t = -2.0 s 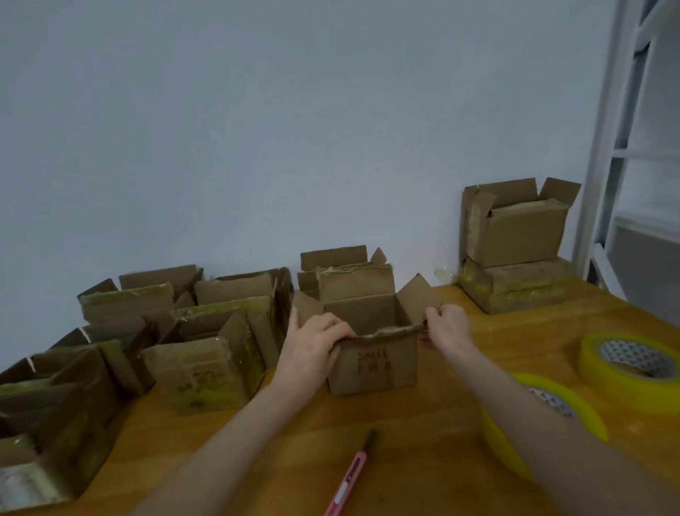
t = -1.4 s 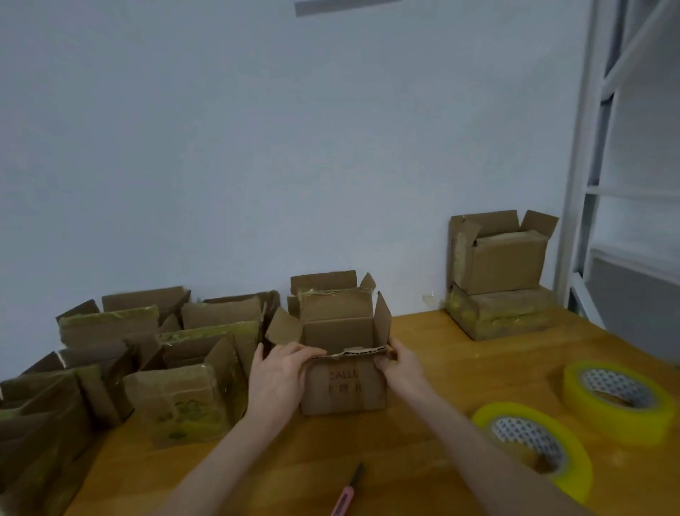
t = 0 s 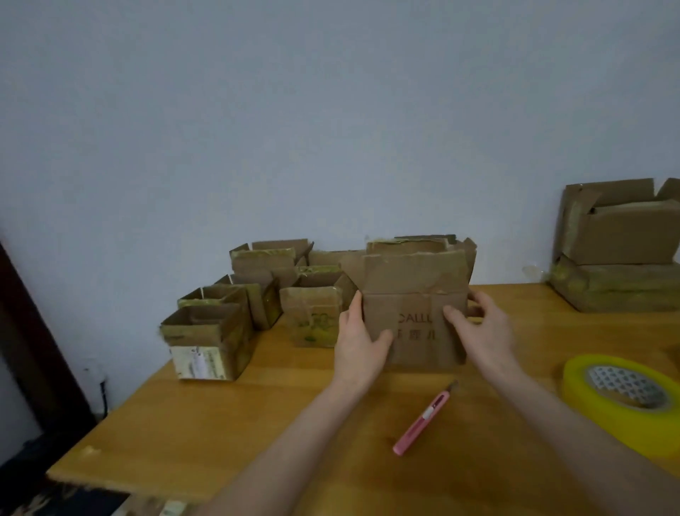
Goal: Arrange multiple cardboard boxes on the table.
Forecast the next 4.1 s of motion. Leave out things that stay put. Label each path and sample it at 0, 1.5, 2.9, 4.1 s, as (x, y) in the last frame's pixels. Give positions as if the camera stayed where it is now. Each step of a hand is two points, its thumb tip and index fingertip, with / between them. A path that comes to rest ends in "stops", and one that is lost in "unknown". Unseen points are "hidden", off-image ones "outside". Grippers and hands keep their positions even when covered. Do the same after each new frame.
cardboard box with red CALLU print: (415, 309) (288, 332) stops
plain open cardboard box: (625, 226) (625, 226) (625, 226) (464, 302)
pink utility knife: (424, 420) (467, 418) (603, 411) (603, 411)
yellow tape roll: (625, 400) (626, 400) outside outside
left hand: (387, 327)/(358, 287) (472, 430)/(470, 410) (597, 245)/(583, 273) (402, 269)/(413, 279)
right hand: (445, 304)/(459, 286) (519, 373)/(515, 340) (622, 265)/(652, 255) (526, 283)/(519, 301)

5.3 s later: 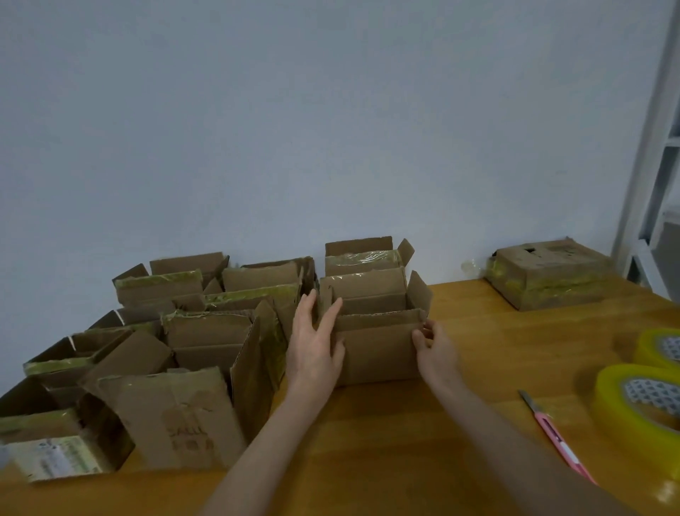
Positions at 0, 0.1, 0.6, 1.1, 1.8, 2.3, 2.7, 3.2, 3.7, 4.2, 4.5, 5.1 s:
plain open cardboard box: (374, 335) (372, 332) (367, 312) (365, 294) stops
torn cardboard box with black stamp: (549, 273) (549, 273) (549, 273) (549, 273) (552, 265) (511, 283) (486, 309) (375, 381) (379, 386) (381, 388) (380, 388) (372, 377)
left hand: (338, 334)/(336, 293) (338, 351)/(314, 304) (357, 358)/(318, 320) (374, 344)/(354, 319) (530, 278)/(541, 260) (486, 278)/(454, 266) (455, 304)/(417, 284) (322, 389)/(290, 359) (350, 390)/(358, 346) (346, 398)/(351, 390) (336, 392)/(335, 378) (334, 439)/(308, 375)
right hand: (415, 328)/(422, 318) (415, 336)/(429, 321) (391, 343)/(413, 307) (421, 325)/(437, 296) (577, 264)/(618, 257) (555, 276)/(556, 276) (551, 274)/(558, 297) (429, 348)/(444, 334) (455, 337)/(441, 354) (456, 340)/(442, 356) (461, 343)/(445, 358) (431, 391)/(443, 352)

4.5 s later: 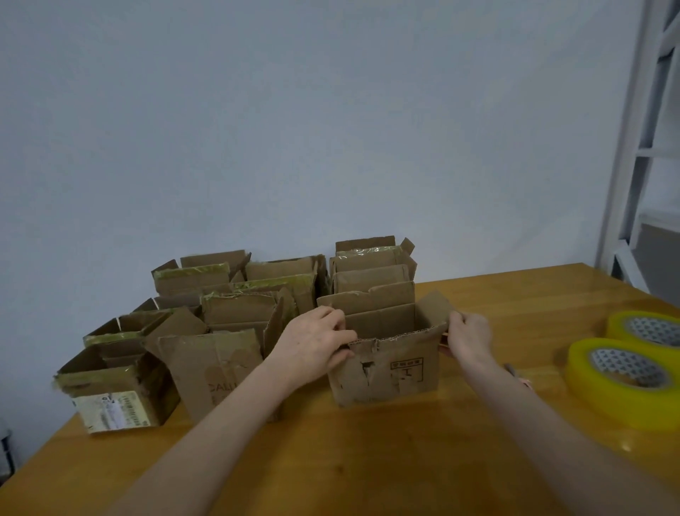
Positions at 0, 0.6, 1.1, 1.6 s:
torn cardboard box with black stamp: (385, 354) (378, 345) (371, 334) (369, 331)
left hand: (348, 353)/(348, 342) (347, 392)/(326, 338) (355, 376)/(321, 341) (357, 375)/(318, 336)
right hand: (452, 316)/(439, 329) (427, 355)/(438, 325) (403, 364)/(415, 323) (396, 365)/(414, 322)

